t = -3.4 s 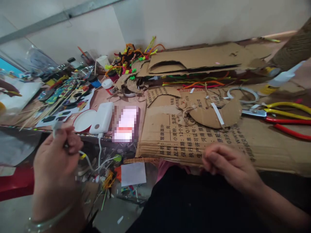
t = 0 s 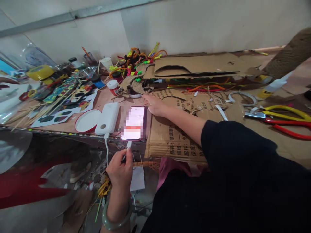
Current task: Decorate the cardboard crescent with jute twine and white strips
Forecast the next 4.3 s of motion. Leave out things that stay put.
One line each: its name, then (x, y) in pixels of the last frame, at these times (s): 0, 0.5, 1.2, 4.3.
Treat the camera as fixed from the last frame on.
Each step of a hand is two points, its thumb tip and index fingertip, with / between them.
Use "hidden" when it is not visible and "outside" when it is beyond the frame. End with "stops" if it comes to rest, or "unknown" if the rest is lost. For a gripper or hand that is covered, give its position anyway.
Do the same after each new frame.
left hand: (129, 151)/(131, 152) (128, 151)/(129, 152) (121, 162)/(119, 156) (179, 138)/(185, 137)
right hand: (146, 107)/(139, 98) (147, 107)/(138, 98) (156, 106)/(145, 92) (228, 153)/(219, 143)

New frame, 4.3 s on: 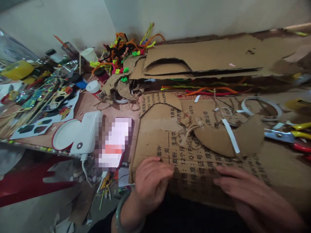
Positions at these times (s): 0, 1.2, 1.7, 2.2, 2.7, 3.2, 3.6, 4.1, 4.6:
left hand: (166, 172)/(174, 174) outside outside/(301, 103) outside outside outside outside outside/(306, 131) outside
right hand: (231, 196)/(220, 190) outside outside/(295, 100) outside outside outside outside outside outside

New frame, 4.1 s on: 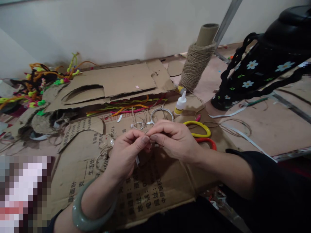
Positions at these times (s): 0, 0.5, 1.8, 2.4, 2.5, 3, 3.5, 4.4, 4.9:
short white strip: (138, 160) (138, 160) (138, 160) (138, 160) (138, 160) (138, 160) (138, 160) (133, 155) (134, 158)
left hand: (150, 137)/(147, 142) (152, 138)/(150, 143) (148, 142)/(146, 124) (153, 148)/(151, 128) (153, 148)/(152, 129) (153, 147)/(150, 128) (108, 120)/(109, 124) (72, 119)/(93, 128) (81, 119)/(91, 122)
right hand: (149, 137)/(145, 141) (152, 138)/(148, 142) (150, 146)/(147, 149) (152, 147)/(149, 151) (152, 147)/(149, 152) (154, 144)/(153, 150) (154, 122)/(158, 125) (152, 131)/(146, 123) (153, 125)/(149, 121)

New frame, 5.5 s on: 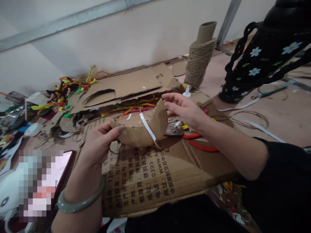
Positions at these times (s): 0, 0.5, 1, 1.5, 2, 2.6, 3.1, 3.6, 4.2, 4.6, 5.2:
cardboard crescent with twine: (143, 134) (145, 124) (146, 114) (144, 117) (142, 120) (144, 122) (142, 120) (147, 122) (145, 123) (143, 122) (147, 123)
short white strip: (148, 127) (150, 118) (149, 109) (145, 111) (149, 113) (151, 117) (149, 114) (153, 123) (151, 124) (150, 125) (153, 125)
left hand: (125, 128)/(122, 129) (86, 121)/(95, 120) (146, 120)/(147, 119) (148, 121)/(145, 111) (150, 125)/(149, 113) (152, 128)/(151, 114) (151, 124)/(150, 113) (153, 130)/(155, 122) (152, 128)/(155, 123) unknown
right hand: (162, 105)/(161, 99) (163, 107)/(162, 102) (165, 103)/(168, 98) (169, 103)/(167, 91) (158, 132)/(148, 124) (155, 135)/(148, 121) (157, 131)/(150, 120) (163, 119)/(153, 115) (160, 126)/(157, 128) (160, 130)/(156, 133) (163, 122)/(156, 123)

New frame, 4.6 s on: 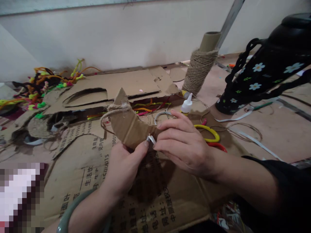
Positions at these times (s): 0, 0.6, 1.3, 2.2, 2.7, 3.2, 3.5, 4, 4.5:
cardboard crescent with twine: (141, 133) (145, 135) (144, 133) (141, 133) (141, 131) (141, 129) (141, 127) (133, 125) (138, 127)
short white strip: (151, 139) (154, 140) (155, 135) (148, 133) (147, 130) (147, 127) (146, 125) (139, 120) (144, 122)
right hand: (162, 144)/(157, 149) (165, 135)/(157, 135) (165, 138)/(157, 139) (172, 186)/(156, 203) unknown

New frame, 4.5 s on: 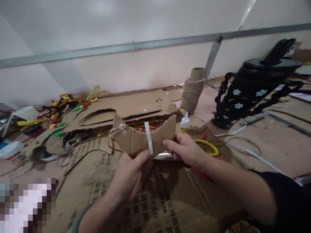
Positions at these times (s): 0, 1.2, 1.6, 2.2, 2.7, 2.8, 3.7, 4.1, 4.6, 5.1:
cardboard crescent with twine: (144, 142) (142, 141) (144, 145) stops
short white strip: (149, 137) (148, 133) (153, 136) stops
left hand: (155, 149)/(154, 135) (154, 150)/(154, 150) (157, 153)/(157, 148) (160, 157)/(161, 156) stops
right hand: (161, 141)/(164, 144) (165, 150)/(159, 149) (162, 152)/(159, 152) (164, 151)/(163, 154) (166, 151)/(164, 155) (166, 150)/(164, 155) (166, 148)/(166, 153) (163, 152)/(162, 153) (167, 150)/(166, 155) (168, 148)/(167, 154)

